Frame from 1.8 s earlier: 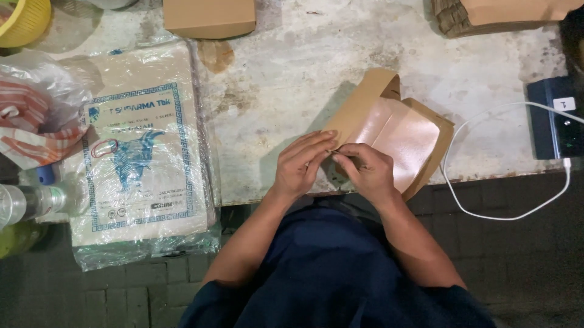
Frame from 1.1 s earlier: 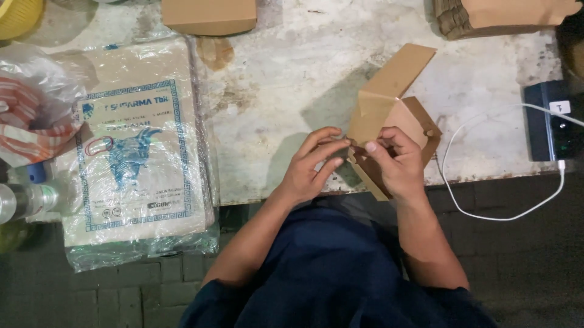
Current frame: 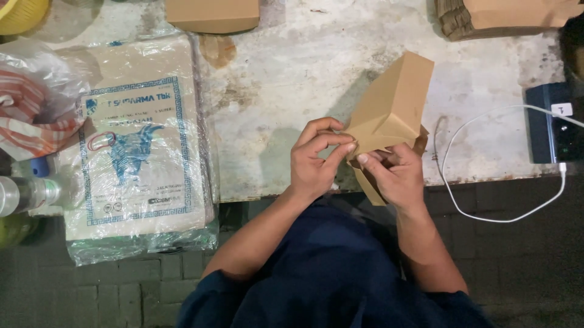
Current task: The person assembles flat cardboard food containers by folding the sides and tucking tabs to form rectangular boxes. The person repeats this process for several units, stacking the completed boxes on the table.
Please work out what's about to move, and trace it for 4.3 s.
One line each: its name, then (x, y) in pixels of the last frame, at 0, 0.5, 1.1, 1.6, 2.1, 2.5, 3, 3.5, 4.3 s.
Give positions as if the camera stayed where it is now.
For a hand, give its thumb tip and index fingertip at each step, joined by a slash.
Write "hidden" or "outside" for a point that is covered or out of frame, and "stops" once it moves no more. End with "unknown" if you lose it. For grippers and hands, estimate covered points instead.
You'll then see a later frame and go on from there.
brown cardboard food box: (391, 117) (398, 117) (354, 111) (367, 122) (367, 123) (363, 124) (359, 121) (355, 119) (319, 121)
left hand: (354, 142)/(352, 139) (355, 150)/(339, 118) (319, 154)/(292, 130) (328, 167)/(313, 117) (341, 171)/(330, 126) (348, 161)/(333, 118) (358, 177)/(350, 132) (362, 174)/(368, 145) (323, 145)/(277, 110)
right hand: (362, 158)/(370, 140) (361, 175)/(352, 157) (386, 156)/(409, 130) (381, 158)/(416, 122) (377, 164)/(406, 128) (360, 173)/(392, 132) (367, 164)/(384, 126) (369, 164)/(380, 129) (346, 170)/(333, 162)

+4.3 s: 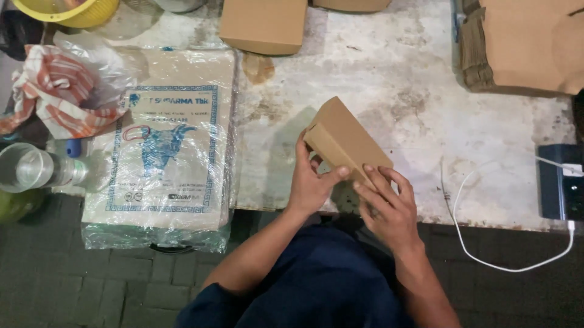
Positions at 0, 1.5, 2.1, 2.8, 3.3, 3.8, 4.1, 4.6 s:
brown cardboard food box: (349, 144) (263, 6) stops
brown cardboard food box: (534, 38) (560, 17) (547, 6) (437, 108) (431, 118) (387, 110) (390, 103) (389, 103)
left hand: (347, 167)/(306, 129) (330, 136)/(325, 127) (330, 130)/(325, 127) (302, 111)/(295, 94) (326, 143)/(350, 137) (358, 188)/(360, 183) (346, 157)/(345, 144) (342, 156)/(337, 144)
right hand: (364, 194)/(353, 184) (485, 68)/(497, 60) (501, 46)/(507, 50) (470, 162)/(469, 167) (476, 171)/(467, 172) (448, 154)/(518, 134) (412, 170)/(419, 158) (378, 174)/(398, 147)

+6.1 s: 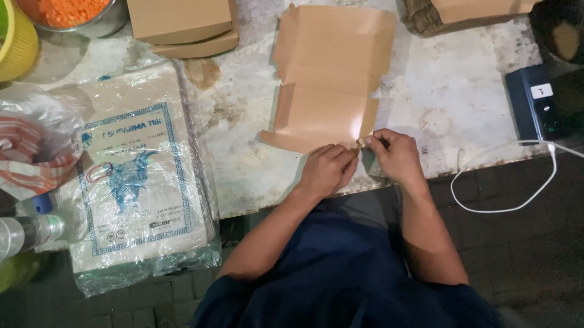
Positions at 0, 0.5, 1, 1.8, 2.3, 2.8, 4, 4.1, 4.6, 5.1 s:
left hand: (357, 158)/(355, 158) (347, 147)/(349, 153) (347, 148)/(349, 151) (351, 144)/(353, 144) (354, 147)/(360, 140) (351, 146)/(360, 137) (339, 142)/(332, 149) (341, 142)/(331, 151) (331, 163)/(326, 140) (306, 147)/(309, 146)
right hand: (366, 138)/(369, 141) (358, 146)/(367, 149) (357, 147)/(364, 150) (356, 151)/(362, 151) (356, 152)/(361, 150) (359, 152)/(363, 148) (376, 147)/(377, 129) (384, 143)/(385, 126) (395, 137)/(392, 129) (310, 162)/(313, 159)

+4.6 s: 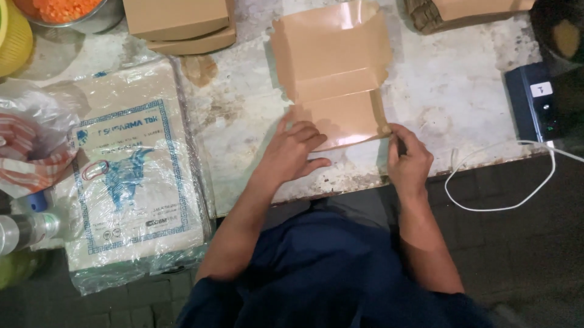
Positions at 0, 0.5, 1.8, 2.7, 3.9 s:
brown cardboard food box: (333, 80) (332, 82) (373, 75) (338, 87) (327, 115)
left hand: (331, 163)/(326, 139) (306, 146)/(309, 145) (326, 151)/(323, 141) (306, 150)/(301, 148) (323, 157)/(332, 161)
right hand: (395, 137)/(392, 129) (310, 162)/(312, 158) (335, 155)/(336, 148) (387, 142)/(402, 132) (349, 160)/(356, 132)

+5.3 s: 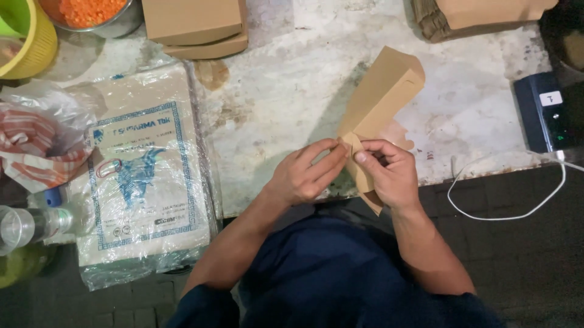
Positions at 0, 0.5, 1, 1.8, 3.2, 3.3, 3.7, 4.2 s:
brown cardboard food box: (379, 123) (389, 143) (362, 141) (319, 123) (303, 151) (302, 151) (301, 146) (313, 134)
left hand: (343, 157)/(349, 157) (346, 164)/(347, 149) (313, 142)/(314, 125) (356, 167)/(359, 149) (351, 155)/(345, 150) (350, 156)/(345, 153) (350, 157)/(349, 164) (358, 166)/(360, 152)
right hand: (355, 153)/(356, 145) (347, 162)/(357, 147) (407, 152)/(428, 135) (376, 146)/(374, 136) (365, 160)/(358, 148) (364, 156)/(359, 146) (353, 150)/(365, 137) (359, 146)/(366, 135)

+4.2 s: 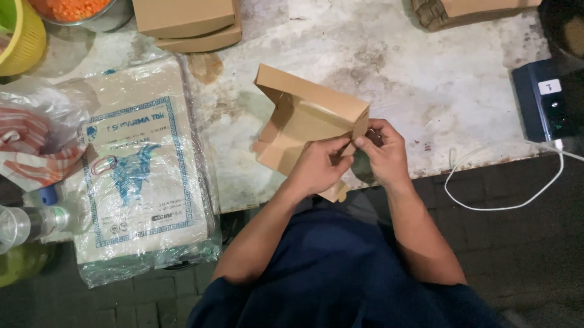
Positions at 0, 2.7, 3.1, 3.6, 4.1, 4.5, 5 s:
brown cardboard food box: (308, 126) (313, 117) (313, 116) (317, 99) (366, 114) (366, 119) (366, 122)
left hand: (354, 157)/(356, 143) (347, 175)/(341, 166) (346, 175)/(340, 164) (334, 160)/(337, 155) (353, 143)/(349, 130) (343, 149)/(349, 142) (334, 152)/(340, 144)
right hand: (355, 137)/(362, 126) outside/(561, 285) (368, 151)/(358, 135) (359, 143)/(352, 140) (357, 133)/(356, 132) (359, 138)/(360, 127) (359, 138)/(359, 127)

